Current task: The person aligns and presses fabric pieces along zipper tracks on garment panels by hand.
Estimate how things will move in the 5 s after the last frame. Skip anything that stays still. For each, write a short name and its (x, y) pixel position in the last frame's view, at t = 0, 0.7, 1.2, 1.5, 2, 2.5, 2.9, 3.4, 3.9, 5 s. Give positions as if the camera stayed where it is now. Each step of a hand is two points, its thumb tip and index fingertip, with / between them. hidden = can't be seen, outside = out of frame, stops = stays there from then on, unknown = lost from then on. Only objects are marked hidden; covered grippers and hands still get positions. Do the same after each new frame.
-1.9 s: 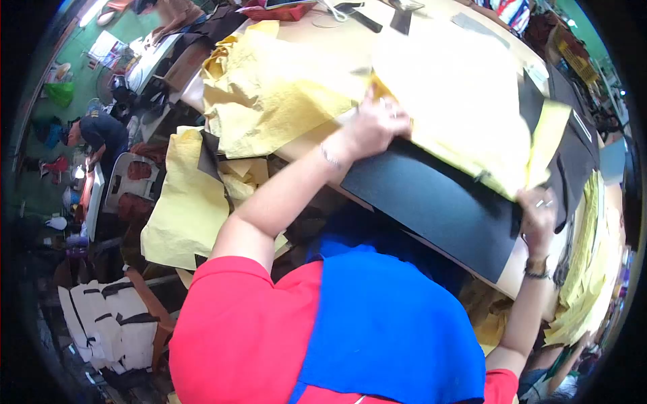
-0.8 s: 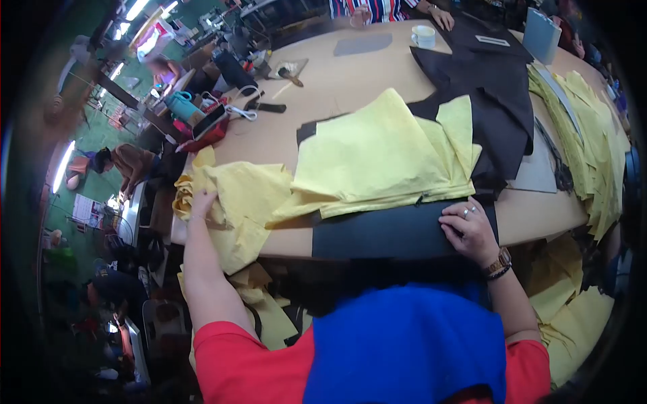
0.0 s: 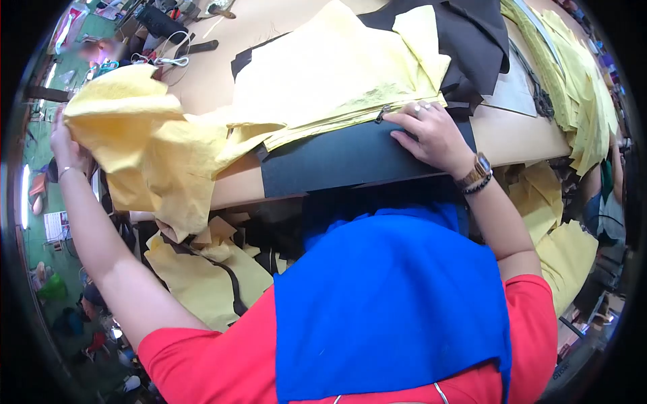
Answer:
yellow fabric piece with folded edge: (121, 113) (255, 261) (341, 202) (343, 200) (346, 196) (347, 197) (349, 197) (347, 198) hidden (287, 221)
left hand: (60, 113)/(62, 107) (212, 240)/(219, 232) (351, 155)/(349, 155) (351, 156)/(349, 155) (350, 154)/(346, 154) (351, 154)/(347, 153) (350, 153)/(346, 153) (356, 154)/(347, 152) unknown
right hand: (396, 135)/(391, 119) (380, 122)/(386, 109) (401, 108)/(405, 101) (379, 89)/(379, 82) (378, 115)/(383, 111) (385, 119)/(389, 116) (389, 115)/(395, 113) (376, 111)/(383, 110) (401, 134)/(403, 131) (299, 222)/(292, 194)

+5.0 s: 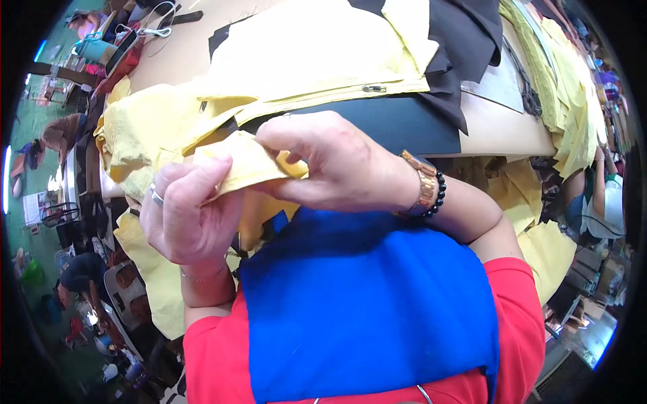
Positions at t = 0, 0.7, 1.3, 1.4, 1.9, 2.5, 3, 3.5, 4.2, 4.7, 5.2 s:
yellow fabric piece with folded edge: (248, 187) (346, 170) (335, 148) stops
left hand: (234, 159)/(220, 154) (250, 165)/(255, 156) (309, 110)/(308, 107) (314, 103)/(312, 100) (314, 100)/(309, 99) (290, 112)/(281, 110) (290, 106)/(285, 106) (286, 107)/(282, 106) (302, 102)/(296, 99) (299, 105)/(295, 101) (299, 98)/(297, 98)
right hand: (262, 192)/(257, 161) (437, 139)/(437, 129) (341, 120)/(345, 113) stops

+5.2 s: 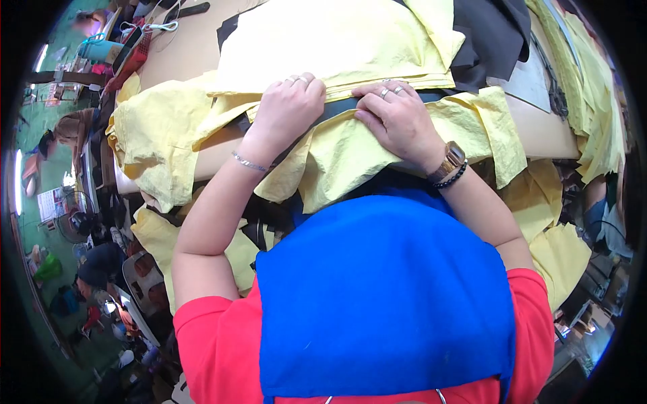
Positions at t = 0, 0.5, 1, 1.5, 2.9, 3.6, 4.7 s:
yellow fabric piece with folded edge: (356, 149) (356, 149) (369, 149) (366, 145) (362, 127) (361, 125) (382, 128)
left hand: (316, 93)/(314, 93) (294, 140)/(283, 135) (331, 120)/(336, 126) (327, 118)/(329, 124) (327, 99)/(319, 101) (341, 107)/(335, 95) (391, 132)/(373, 91)
right hand: (359, 114)/(364, 109) (359, 115)/(366, 112) (387, 112)/(387, 110) (390, 108)/(391, 108) (366, 92)/(375, 88) (366, 92)/(375, 89) (391, 92)/(399, 88)

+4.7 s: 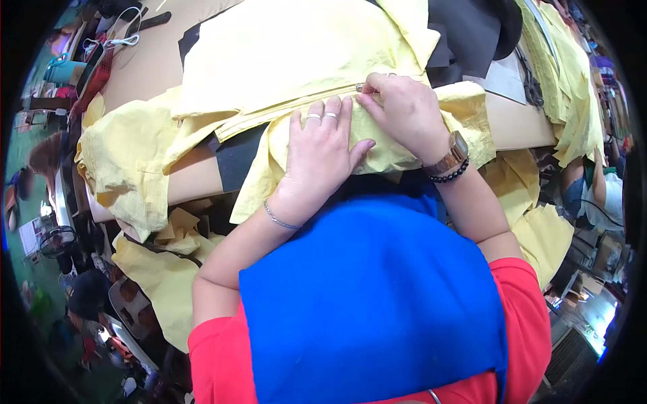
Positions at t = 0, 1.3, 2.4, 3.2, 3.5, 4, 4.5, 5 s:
yellow fabric piece with folded edge: (359, 139) (361, 140) (361, 143) (366, 137) (366, 136) (370, 134) (374, 134) (378, 133)
left hand: (367, 141)/(346, 99) (364, 137)/(356, 100) (348, 137)/(344, 110) (349, 138)/(344, 108) (350, 138)/(345, 103) (352, 137)/(352, 102) (362, 134)/(356, 98) (392, 147)/(377, 95)
right hand: (365, 99)/(374, 94) (342, 68)/(343, 60) (398, 97)/(398, 86) (367, 78)/(373, 68) (385, 104)/(388, 95) (389, 91)/(392, 88) (388, 93)/(392, 92) (416, 103)/(415, 95)

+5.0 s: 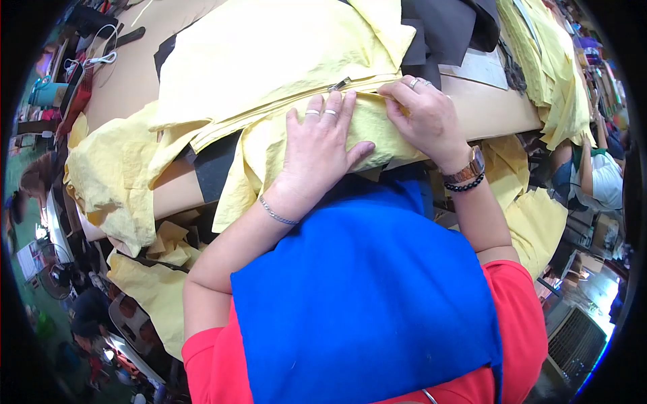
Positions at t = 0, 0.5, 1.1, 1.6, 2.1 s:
yellow fabric piece with folded edge: (352, 131) (360, 128) (365, 129) (366, 128) (376, 122)
left hand: (367, 145)/(348, 93) (374, 146)/(358, 93) (381, 146)/(358, 91) (384, 143)/(359, 89) (394, 144)/(372, 87)
right hand: (389, 98)/(386, 89) (387, 80)/(392, 81) (393, 86)/(397, 82) (392, 85)/(397, 85) (414, 84)/(408, 75)

